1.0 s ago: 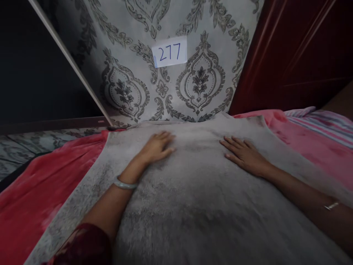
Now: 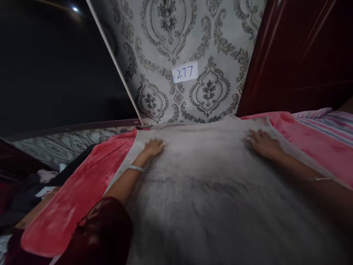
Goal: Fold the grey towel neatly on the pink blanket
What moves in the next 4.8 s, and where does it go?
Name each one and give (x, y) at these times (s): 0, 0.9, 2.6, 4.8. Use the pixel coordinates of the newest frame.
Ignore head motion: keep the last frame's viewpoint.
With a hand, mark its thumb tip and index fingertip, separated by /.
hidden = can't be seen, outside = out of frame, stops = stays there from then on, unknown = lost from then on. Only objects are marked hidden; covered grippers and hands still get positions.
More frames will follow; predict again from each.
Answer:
right hand: (244, 137)/(246, 132) (328, 187)/(319, 166) unknown

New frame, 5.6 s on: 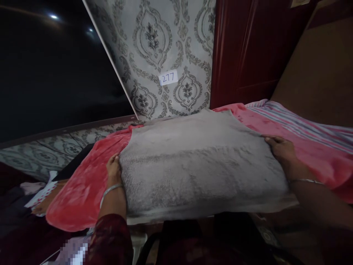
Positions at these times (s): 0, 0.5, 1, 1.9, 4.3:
grey towel with a pale border stripe: (196, 156) (196, 157) (196, 157) (188, 158) (201, 157)
right hand: (263, 139)/(261, 137) (266, 141)/(262, 138) (263, 143)/(263, 138) (243, 142)/(238, 142) (250, 110)/(249, 108)

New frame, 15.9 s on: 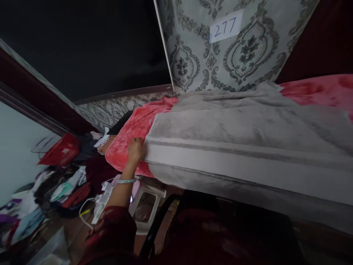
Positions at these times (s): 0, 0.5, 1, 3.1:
grey towel with a pale border stripe: (243, 144) (234, 136) (234, 136) (235, 124)
left hand: (147, 142)/(144, 138) (195, 143)/(193, 132) (192, 138)/(191, 129) (156, 110)/(152, 110)

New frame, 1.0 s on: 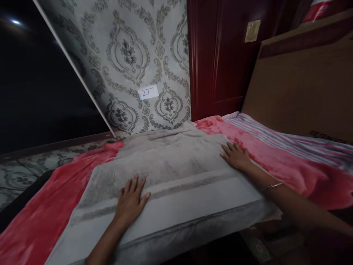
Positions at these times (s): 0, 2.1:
grey towel with a pale border stripe: (171, 185) (173, 171)
left hand: (145, 191)/(143, 178) (97, 166)/(91, 168)
right hand: (218, 153)/(218, 146) (220, 130)/(221, 129)

